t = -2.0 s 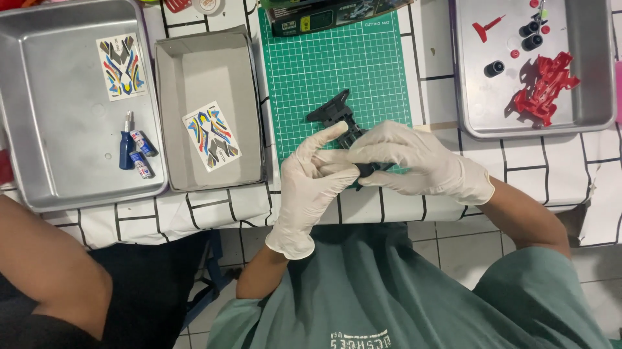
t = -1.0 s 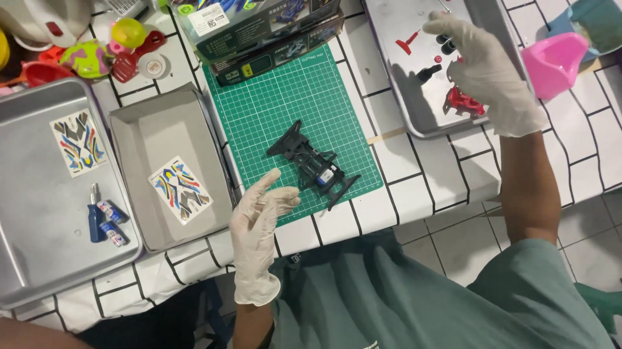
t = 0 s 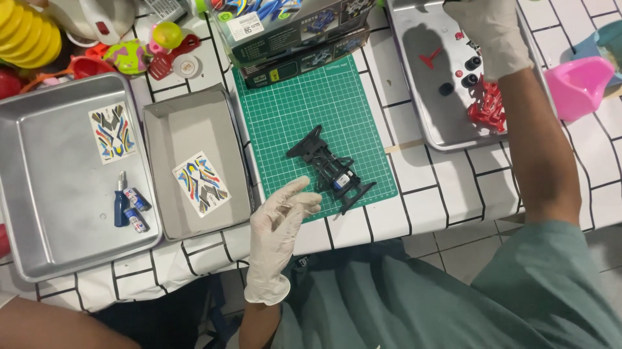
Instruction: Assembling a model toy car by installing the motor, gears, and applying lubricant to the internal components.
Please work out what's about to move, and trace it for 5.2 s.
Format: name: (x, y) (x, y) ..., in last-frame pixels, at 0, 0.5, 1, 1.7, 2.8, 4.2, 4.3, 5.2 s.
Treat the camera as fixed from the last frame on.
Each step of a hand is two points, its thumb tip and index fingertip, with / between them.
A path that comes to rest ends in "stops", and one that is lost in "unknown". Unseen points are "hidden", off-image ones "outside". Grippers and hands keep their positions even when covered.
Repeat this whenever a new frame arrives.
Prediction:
black wheel: (418, 90) (346, 166) (345, 178) (381, 169) (457, 95) stops
black wheel: (469, 80) (469, 80) (469, 80) (469, 80) (469, 80) (335, 188) (328, 189) (318, 186)
left hand: (306, 206)/(305, 180) (344, 176)/(334, 151) (350, 188)/(336, 167) (334, 207)/(318, 168) (313, 205)/(311, 178) (331, 191)/(329, 186) (333, 187)/(332, 184) (321, 194)/(314, 184)
right hand: outside/(450, 1) (340, 179)/(342, 164) (346, 188)/(337, 170) (372, 182)/(364, 163) (498, 56)/(494, 61) (364, 182)/(354, 179) (369, 192)/(349, 181) (361, 187)/(330, 178)

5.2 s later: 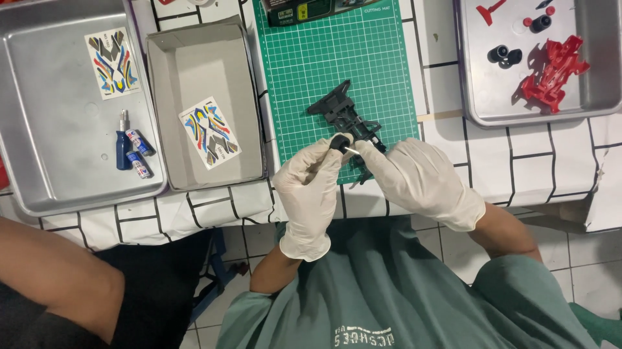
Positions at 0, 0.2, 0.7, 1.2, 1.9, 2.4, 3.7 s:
black wheel: (339, 143) (338, 141) (361, 153) (357, 145) (394, 188) (383, 185) (382, 151)
thin metal axle: (352, 150) (351, 149) (367, 153) (377, 154) (388, 155) (380, 156) (378, 138)
left hand: (343, 152)/(337, 140) (337, 151)/(333, 142) (358, 160)/(353, 155) (368, 151)/(355, 151) (356, 155)/(357, 111) (358, 158)/(351, 111) (363, 156)/(346, 112)
right hand: (391, 149)/(358, 135) (392, 149)/(355, 135) (394, 154)/(375, 145) (396, 158)/(388, 125) (389, 193)/(391, 180) (382, 185)/(378, 176) (385, 159)/(378, 152)

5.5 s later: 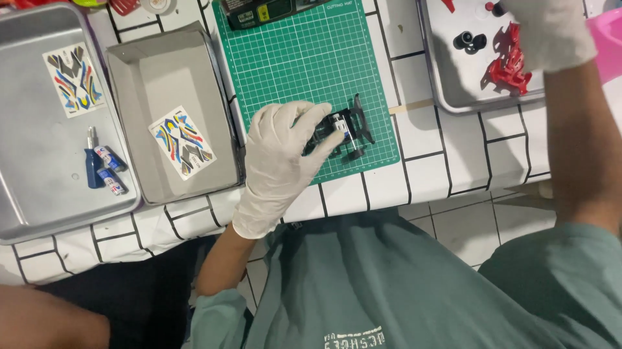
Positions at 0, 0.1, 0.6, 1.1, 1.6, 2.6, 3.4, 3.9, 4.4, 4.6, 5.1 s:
black toy car chassis: (328, 128) (334, 133) (333, 137) (334, 142) (334, 141) (329, 143) (337, 135) stops
black wheel: (356, 154) (356, 154) (356, 154) (361, 158) (363, 155) (368, 150) (366, 147) (363, 147) (357, 152) (351, 158) (347, 159)
small green gear: hidden (399, 50) (370, 85) (347, 113) (347, 114) (343, 116) hidden hidden hidden hidden hidden
left hand: (345, 134)/(327, 106) (342, 120)/(338, 104) (342, 119)/(343, 121) (340, 120)/(345, 117) (338, 117)/(349, 117) (337, 120)/(341, 116) (350, 156)/(342, 107) (348, 159)/(341, 109) (340, 157)/(343, 109) (332, 159)/(345, 112) (350, 170)/(348, 112)
right hand: (439, 18)/(439, 10) (401, 55)/(403, 46) (366, 153)/(364, 140) (362, 163)/(358, 150) (363, 161)/(359, 148) (371, 154)/(363, 141) (367, 157)/(375, 141) (365, 151)/(374, 142) (359, 156)/(370, 150) (349, 167)/(363, 152) (354, 160)/(372, 112)

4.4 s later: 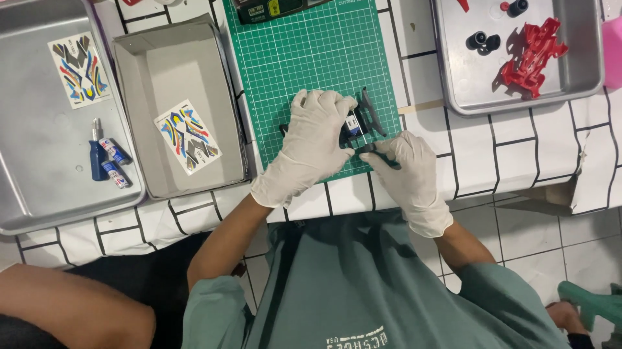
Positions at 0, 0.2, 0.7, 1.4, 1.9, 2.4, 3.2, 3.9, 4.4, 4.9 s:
black toy car chassis: (346, 128) (344, 128) (343, 130) (349, 130) (345, 126) (336, 123) (341, 131) (340, 132) (338, 128) (328, 132)
black wheel: (493, 42) (493, 42) (493, 42) (493, 42) (493, 42) (498, 28) (356, 101) (356, 106) stops
black wheel: (366, 148) (361, 154) (357, 154) (354, 151) (352, 146) (351, 143) (353, 149) (352, 149) (351, 147) (358, 148)
black wheel: (517, 8) (517, 8) (517, 8) (517, 8) (517, 8) (517, 8) (517, 8) (517, 8) (517, 8) outside
left hand: (348, 154)/(353, 104) (340, 155)/(355, 107) (358, 166)/(359, 107) (353, 157)/(354, 109) (352, 159)/(357, 100) (357, 153)/(330, 99) (351, 152)/(346, 99) (353, 151)/(344, 98) (353, 158)/(342, 95) (363, 186)/(331, 118)
right hand: (368, 153)/(379, 147) (357, 164)/(373, 148) (363, 157)/(383, 108) (358, 164)/(359, 106) (369, 158)/(375, 84) (504, 43)/(509, 14) (360, 106)/(356, 91) (361, 112)/(352, 97) (398, 88)/(390, 69) outside

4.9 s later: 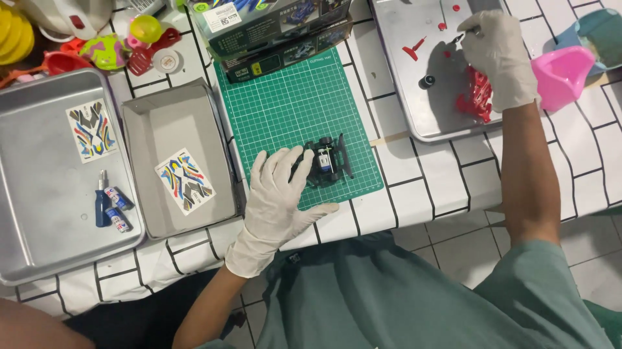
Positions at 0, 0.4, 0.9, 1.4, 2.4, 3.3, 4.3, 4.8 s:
black toy car chassis: (314, 165) (314, 165) (314, 165) (314, 165) (314, 165) (314, 165) (311, 182) (308, 175)
black wheel: (326, 142) (326, 142) (326, 142) (326, 142) (326, 142) (326, 142) (342, 188) (335, 202)
black wheel: (473, 31) (459, 43) (435, 63) (349, 164) (333, 176) (324, 186) (393, 152) (358, 162)
thin metal axle: hidden hidden hidden hidden hidden hidden (373, 147) (341, 162)
left hand: (341, 209)/(308, 152) (325, 198)/(305, 161) (343, 159)/(336, 141) (301, 169)/(308, 158) (328, 191)/(335, 191) (320, 196)/(313, 168) (284, 184)/(296, 146) (333, 179)/(281, 151)
right hand: (479, 36)/(460, 31) (475, 14)/(463, 11) (414, 55)/(414, 60) (357, 167)/(335, 150) (332, 183)/(333, 170) (325, 194)/(328, 183) (385, 158)/(398, 142) (352, 172)/(354, 155)

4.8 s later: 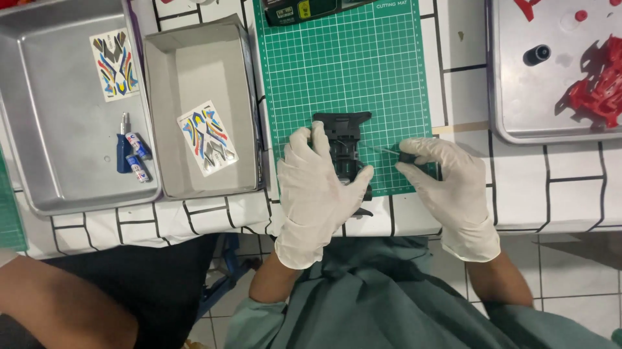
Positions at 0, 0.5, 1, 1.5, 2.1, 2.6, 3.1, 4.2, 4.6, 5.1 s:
black toy car chassis: (342, 157) (341, 157) (343, 156) (366, 174) (374, 182) (365, 153) (362, 154) (369, 168) stops
black wheel: (367, 193) (362, 196) (358, 196) (370, 209) (369, 210) hidden hidden hidden hidden hidden
black wheel: (407, 157) (408, 151) (405, 155) (402, 163) (407, 177) (382, 171) (369, 172) hidden hidden hidden
black wheel: (536, 55) (536, 55) (536, 55) (536, 55) (536, 55) (536, 55) (542, 48) (380, 138) stops
left hand: (371, 168)/(314, 123) (366, 170)/(319, 123) (362, 166)/(320, 122) (363, 179)/(344, 153) (370, 188)/(361, 183) (384, 178)/(351, 128) (375, 180)/(358, 128) (369, 193)/(372, 143) (367, 195)/(373, 144) (369, 191)/(375, 148)
right hand: (397, 165)/(404, 144) (400, 160)/(406, 141) (400, 164)/(408, 146) (394, 171)/(408, 157) (388, 174)/(400, 168) (406, 189)/(388, 173) (539, 53)/(547, 39) (389, 144)/(379, 126) stops

